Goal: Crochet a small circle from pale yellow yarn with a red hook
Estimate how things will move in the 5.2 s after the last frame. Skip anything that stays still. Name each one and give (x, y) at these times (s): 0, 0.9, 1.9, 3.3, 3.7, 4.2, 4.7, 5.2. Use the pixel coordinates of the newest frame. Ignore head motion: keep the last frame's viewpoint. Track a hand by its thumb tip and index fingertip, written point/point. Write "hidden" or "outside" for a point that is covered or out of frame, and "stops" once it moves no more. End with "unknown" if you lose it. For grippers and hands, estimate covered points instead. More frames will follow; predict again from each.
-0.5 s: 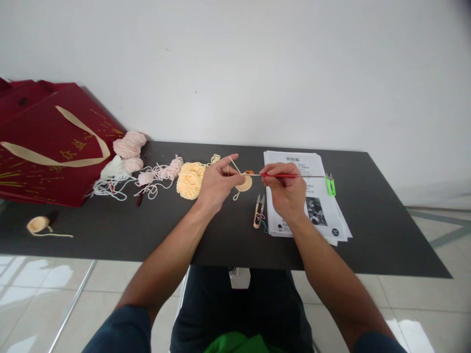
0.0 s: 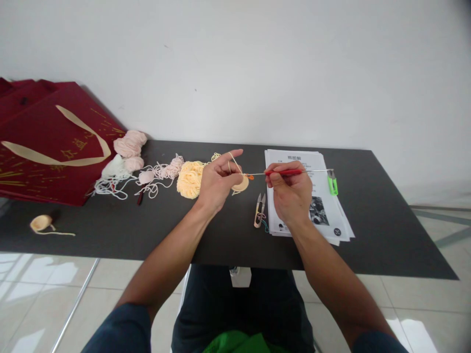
red crochet hook: (287, 173) (271, 170) (264, 191) (284, 172) (279, 172) (267, 173) (272, 172) (282, 174)
small pale yellow crocheted circle: (241, 182) (243, 178) (242, 175) (232, 183) (228, 182) (240, 177) stops
left hand: (244, 177)/(242, 151) (249, 172)/(243, 151) (245, 166)/(236, 146) (240, 180)/(245, 151) (236, 181)/(248, 164) (247, 172)/(239, 145) (248, 172)/(242, 149) (245, 171)/(238, 148)
right hand: (268, 172)/(276, 172) (263, 169)/(265, 168) (252, 186)/(249, 177) (270, 172)/(275, 172) (269, 172)/(272, 172) (263, 169)/(261, 168) (265, 169)/(265, 169) (272, 171)/(276, 173)

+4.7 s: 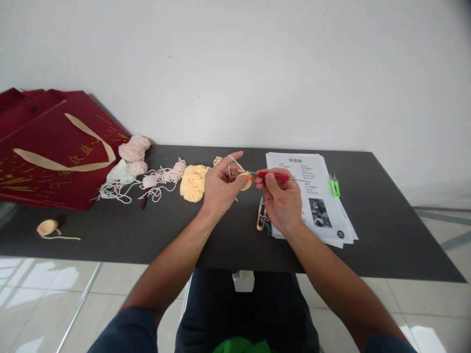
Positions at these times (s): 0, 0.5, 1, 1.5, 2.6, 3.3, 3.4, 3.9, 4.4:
red crochet hook: (274, 176) (284, 178) (284, 178) (282, 177) (272, 195) (267, 194) (268, 188) (286, 179) (287, 176)
left hand: (250, 175)/(244, 153) (248, 175)/(240, 153) (246, 174)/(239, 154) (245, 174)/(238, 154) (239, 168)/(229, 153) (242, 168)/(234, 155) (242, 168)/(234, 155) (248, 179)/(242, 158) (244, 180)/(244, 156)
right hand: (268, 172)/(268, 173) (274, 174)/(278, 177) (271, 176)/(276, 176) (271, 175)/(275, 176) (258, 190)/(257, 184) (251, 190)/(251, 182) (254, 185)/(255, 179) (269, 177)/(273, 177) (272, 175)/(278, 174)

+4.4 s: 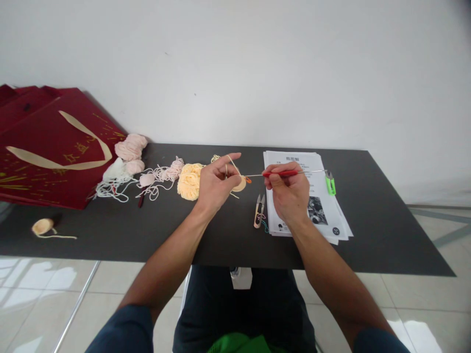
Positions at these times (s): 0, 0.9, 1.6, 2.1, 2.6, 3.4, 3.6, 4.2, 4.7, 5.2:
red crochet hook: (283, 174) (270, 172) (265, 190) (276, 174) (280, 177) (267, 173) (266, 174) (268, 174) (276, 175) (279, 176)
left hand: (241, 178)/(241, 154) (245, 171)/(236, 148) (242, 166)/(236, 151) (247, 174)/(241, 152) (240, 177)/(240, 153) (249, 177)/(247, 166) (248, 175)/(240, 149) (246, 177)/(242, 154) (244, 174)/(237, 152) (242, 172)/(235, 152)
right hand: (268, 173)/(275, 172) (265, 169)/(267, 168) (250, 188)/(252, 179) (265, 173)/(270, 171) (267, 175)/(271, 175) (263, 172)/(262, 169) (260, 173)/(260, 171) (261, 171)/(262, 172) (266, 174)/(270, 174) (267, 174)/(274, 174)

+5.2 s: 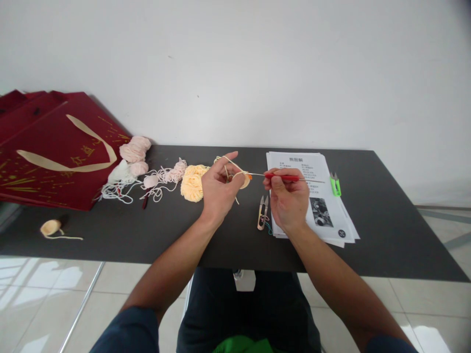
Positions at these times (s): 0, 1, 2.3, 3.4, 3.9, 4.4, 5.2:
red crochet hook: (283, 177) (268, 196) (287, 178) (275, 176) (269, 194) (284, 173) (283, 178)
small pale yellow crocheted circle: (244, 180) (241, 173) (241, 187) (245, 181) (244, 180) (243, 182) (232, 187)
left hand: (245, 174)/(238, 154) (241, 168)/(228, 156) (245, 180)/(242, 154) (249, 174)/(238, 148) (249, 170)/(242, 154) (250, 176)/(242, 154) (240, 184)/(250, 164)
right hand: (271, 176)/(277, 175) (254, 193)/(253, 184) (273, 176)/(280, 176) (267, 173)/(269, 172) (255, 190)/(256, 181) (274, 173)/(281, 171) (273, 178)/(279, 177)

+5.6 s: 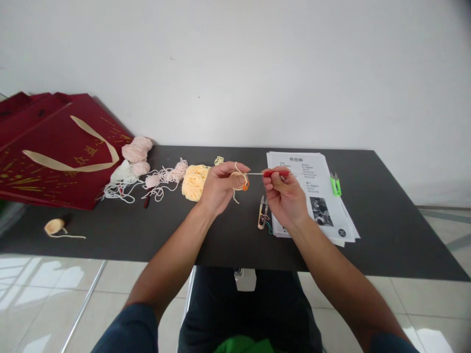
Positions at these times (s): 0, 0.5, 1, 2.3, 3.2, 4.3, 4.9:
red crochet hook: (277, 173) (269, 175) (271, 175) (278, 190) (281, 176) (285, 180) (275, 173)
small pale yellow crocheted circle: (238, 180) (245, 181) (245, 182) (242, 178) (246, 182) (235, 190) (246, 181)
left hand: (248, 179)/(246, 170) (251, 175)/(239, 148) (249, 179)/(242, 154) (243, 172)/(234, 154) (248, 178)/(243, 154) (240, 185)/(248, 165) (250, 177)/(248, 170)
right hand: (271, 172)/(274, 172) (264, 173)/(266, 172) (265, 173)/(267, 174) (264, 187)/(263, 183) (269, 176)/(273, 175) (271, 181)/(278, 179) (268, 172)/(270, 171)

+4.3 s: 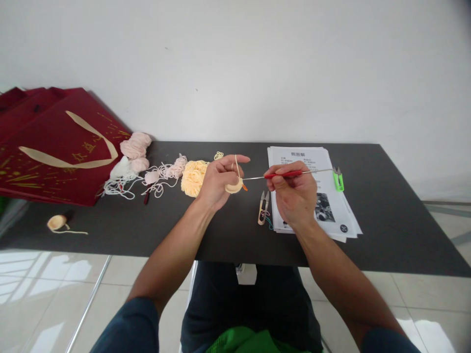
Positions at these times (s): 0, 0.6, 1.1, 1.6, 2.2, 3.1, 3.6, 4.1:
red crochet hook: (286, 175) (276, 168) (273, 171) (275, 173) (272, 179) (283, 173) (278, 168) (270, 170)
small pale yellow crocheted circle: (234, 185) (246, 176) (245, 176) (247, 178) (240, 174) (233, 177) (238, 175) (245, 177)
left hand: (239, 181)/(248, 160) (250, 172)/(248, 165) (250, 169)/(239, 142) (251, 169)/(239, 144) (246, 164)/(238, 148) (241, 174)/(242, 151) (246, 172)/(245, 157) (251, 171)/(243, 147)
right hand: (271, 176)/(279, 174) (269, 167)/(271, 166) (266, 170)/(269, 166) (266, 171)/(266, 168) (262, 178)/(264, 170) (272, 173)/(279, 172) (275, 167)/(278, 167) (267, 168)/(265, 167)

